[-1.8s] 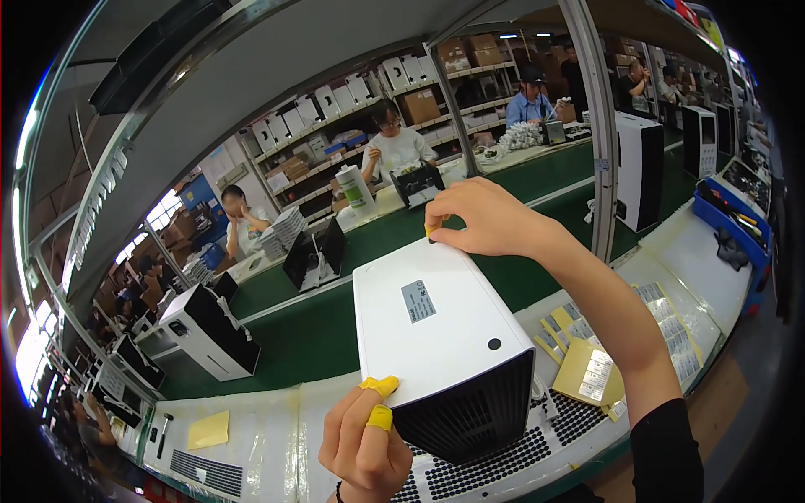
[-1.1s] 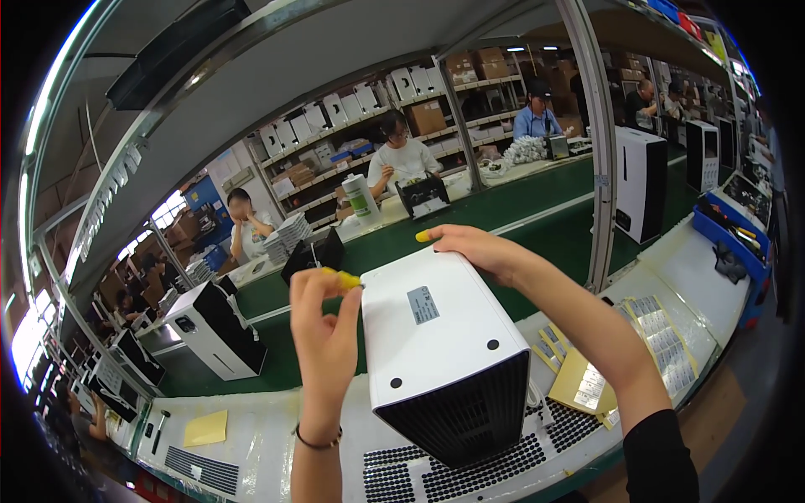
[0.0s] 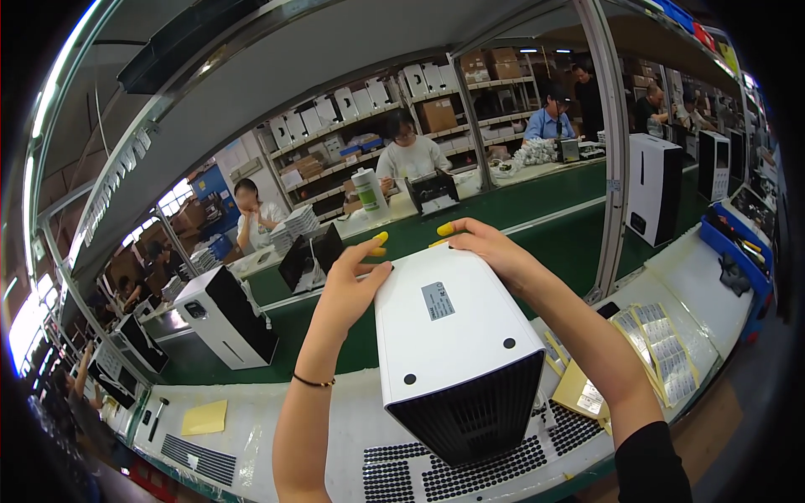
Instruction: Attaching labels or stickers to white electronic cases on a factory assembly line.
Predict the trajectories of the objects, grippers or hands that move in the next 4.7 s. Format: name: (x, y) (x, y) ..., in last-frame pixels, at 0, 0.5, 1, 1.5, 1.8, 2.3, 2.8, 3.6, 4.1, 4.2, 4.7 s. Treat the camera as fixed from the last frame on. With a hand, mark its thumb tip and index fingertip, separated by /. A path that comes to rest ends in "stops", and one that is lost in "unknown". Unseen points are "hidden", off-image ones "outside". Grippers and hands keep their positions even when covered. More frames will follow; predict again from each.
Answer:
white and black electronic case: (458, 352) (457, 354) (454, 354) (455, 350) (434, 348) (384, 306) (386, 259) (435, 249) stops
yellow sheet of silver labels: (582, 391) (582, 391) (582, 391) (582, 391) (582, 391) (582, 391) (582, 391) (590, 393) (582, 414) (577, 405) (508, 356)
left hand: (386, 267)/(383, 244) (392, 270)/(395, 248) (385, 267)/(385, 248) (377, 305)/(379, 297) (398, 393)/(392, 382) (408, 409)/(395, 396) (412, 412)/(403, 398) (403, 414)/(396, 398) (403, 415)/(397, 398) (403, 412)/(397, 395) (511, 413)/(484, 362)
right hand: (449, 242)/(443, 239) (448, 244)/(443, 241) (446, 242)/(441, 238) (545, 361)/(543, 302) (461, 373)/(496, 267) (365, 220)/(393, 192) (387, 236)/(407, 201) (575, 378)/(579, 346) (570, 412)/(562, 382) (566, 407)/(559, 380) (493, 364)/(510, 333)

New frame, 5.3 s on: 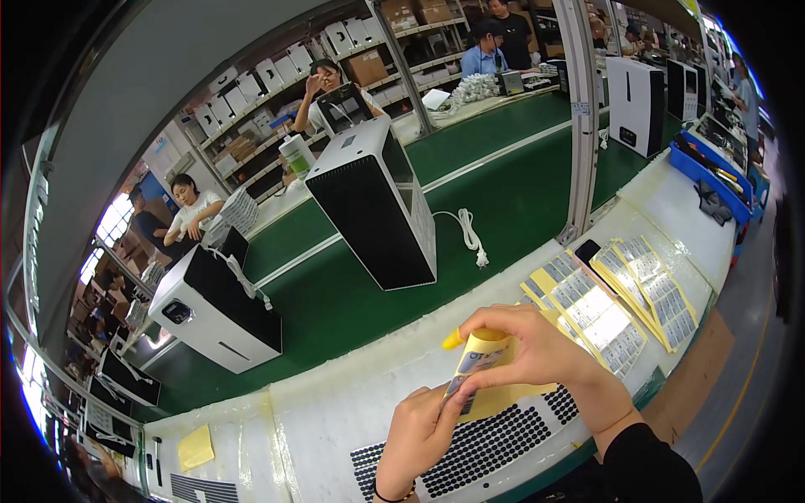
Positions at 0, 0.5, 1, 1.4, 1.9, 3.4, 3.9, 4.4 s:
yellow sheet of silver labels: (488, 373) (498, 373) (476, 405) (478, 410) (471, 406) (484, 410) (577, 377) (573, 372)
silver rectangular label: hidden hidden hidden hidden hidden (452, 374) (490, 337) (519, 307)
left hand: (464, 394)/(467, 388) (448, 399)/(456, 397) (395, 385)/(431, 369) (388, 376)/(422, 365) (416, 376)/(422, 372) (428, 365)/(450, 364) (555, 324)/(561, 317) (397, 291)/(383, 277)
right hand: (465, 394)/(460, 341) (480, 358)/(486, 350) (475, 336)/(469, 348) (475, 340)/(469, 353) (469, 343)/(469, 348) (454, 362)/(457, 352) (556, 357)/(561, 344) (527, 301)/(528, 267)

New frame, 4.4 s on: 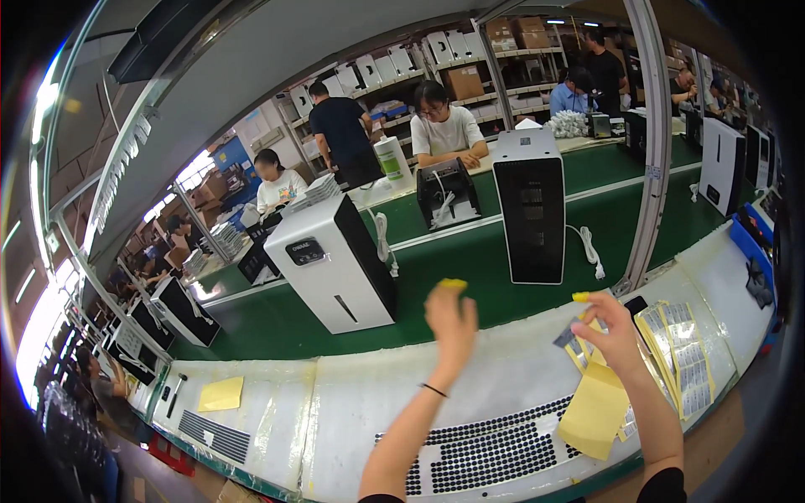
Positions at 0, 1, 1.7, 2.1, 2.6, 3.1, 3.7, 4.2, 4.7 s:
white and black electronic case: (331, 264) (340, 256) (380, 317) (407, 315) (391, 302) (435, 321) (447, 377) (440, 384) (436, 382)
yellow sheet of silver labels: (594, 405) (581, 454) stops
silver rectangular label: (565, 337) hidden hidden (477, 277) hidden hidden (453, 197) (463, 395) (451, 410)
left hand: (467, 303)/(458, 287) (285, 252)/(275, 259) (308, 325)/(309, 306) (341, 368)/(332, 319) (378, 381)/(319, 326) (466, 412)/(429, 369) (414, 479)/(340, 378) (426, 488)/(356, 393) (436, 499)/(366, 405)
right hand: (572, 334)/(579, 306) (415, 223)/(432, 240) (464, 266)/(461, 290) (486, 287)/(492, 276) (469, 237)/(476, 234) (463, 208)/(448, 205) (480, 210)/(496, 176) (454, 400)/(469, 229) (441, 416)/(446, 271)

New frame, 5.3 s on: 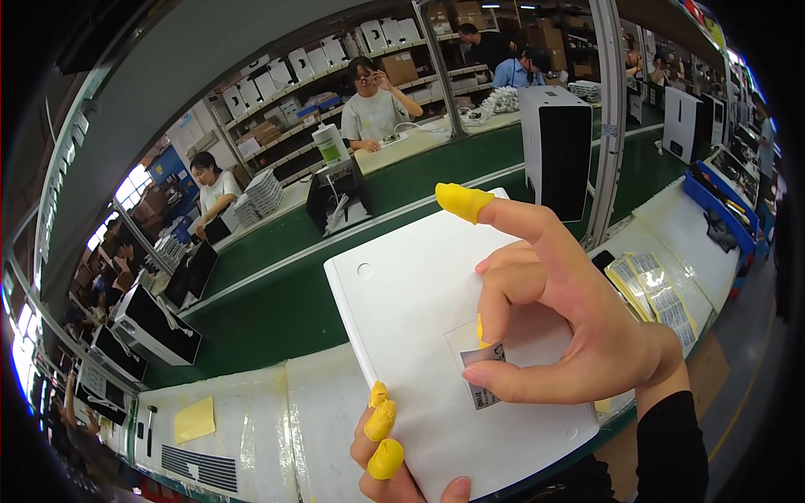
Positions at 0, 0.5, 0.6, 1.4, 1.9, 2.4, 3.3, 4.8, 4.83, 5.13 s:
white and black electronic case: (460, 348) (462, 348) (463, 348) (447, 353) (457, 342) (458, 336) (426, 285) (433, 278) stops
silver rectangular label: (485, 376) (482, 376) (483, 375) (480, 353) (481, 336) (458, 324) (399, 216) stops
left hand: (481, 486)/(384, 399) (477, 483)/(384, 406) (481, 485)/(388, 409) (467, 467)/(423, 417) (462, 458)/(415, 405) (475, 456)/(367, 388) (356, 318)/(323, 258) (433, 466)/(435, 460) (432, 466)/(434, 460) (402, 444)/(399, 440)
right hand: (479, 381)/(460, 223) (479, 375)/(458, 227) (478, 376)/(458, 251) (486, 280)/(444, 211) (463, 242)/(423, 185) (449, 298)/(407, 184) (552, 389)/(545, 382) (541, 302)/(546, 285) (539, 268)/(545, 246) (483, 251)/(480, 232)

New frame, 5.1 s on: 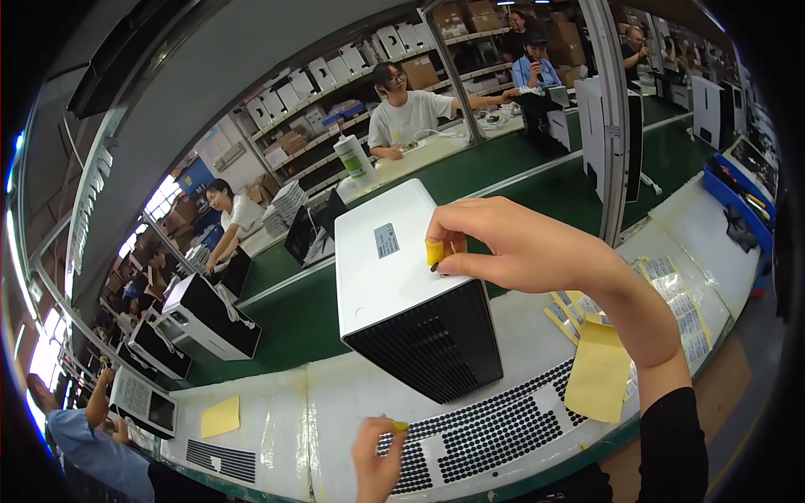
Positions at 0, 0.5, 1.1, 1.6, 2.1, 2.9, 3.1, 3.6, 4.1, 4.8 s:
left hand: (402, 435)/(398, 430) (332, 324)/(320, 320) (361, 317)/(351, 304) (351, 324)/(352, 317) (364, 342)/(361, 341) (339, 253)/(331, 247) (339, 222)/(333, 218) (345, 221)/(341, 216) (354, 217)/(345, 199) (353, 213)/(341, 199)
right hand: (447, 272)/(446, 256) (460, 278)/(457, 272) (461, 270)/(464, 265) (465, 270)/(466, 263) (418, 189)/(420, 179) (404, 183)/(398, 182) (404, 190)/(397, 187) (402, 188)/(400, 184) (406, 188)/(397, 184) (469, 207)/(464, 194)

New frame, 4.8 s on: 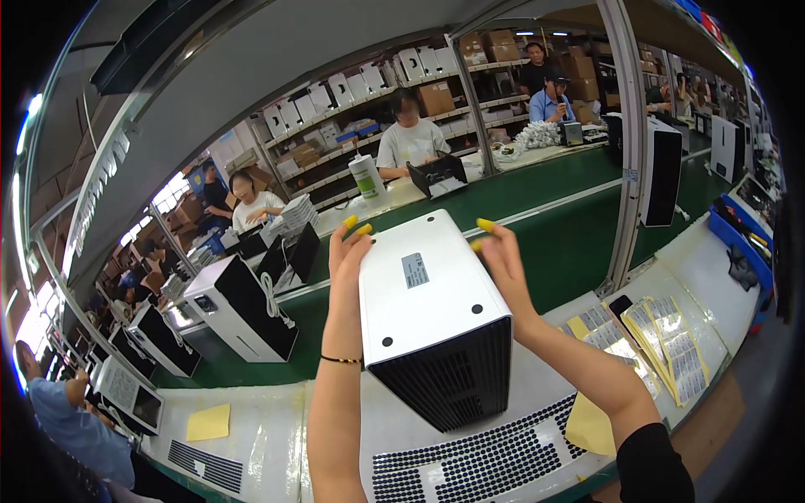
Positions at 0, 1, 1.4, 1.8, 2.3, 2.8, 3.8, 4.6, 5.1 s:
white and black electronic case: (435, 321) (370, 251) (386, 262) (421, 260) stops
yellow sheet of silver labels: (592, 421) (592, 421) (592, 421) (592, 421) (596, 413) (521, 423) (505, 467) (502, 465) (505, 452)
silver rectangular label: (414, 269) (352, 198) (361, 205) (395, 196) stops
left hand: (366, 239)/(353, 223) (342, 277)/(336, 257) (362, 296)/(349, 274) (405, 347)/(385, 327) (473, 382)/(474, 368) (492, 421)/(499, 403) (487, 418)/(499, 413) (484, 410)/(500, 411) (483, 394)/(494, 398)
right hand: (487, 244)/(481, 230) (399, 223)/(418, 189) (392, 228)/(409, 196) (483, 284)/(483, 257) (621, 371)/(620, 365) (542, 403)/(537, 401) (509, 423)/(510, 418) (507, 422)/(505, 419) (543, 432)/(563, 407)

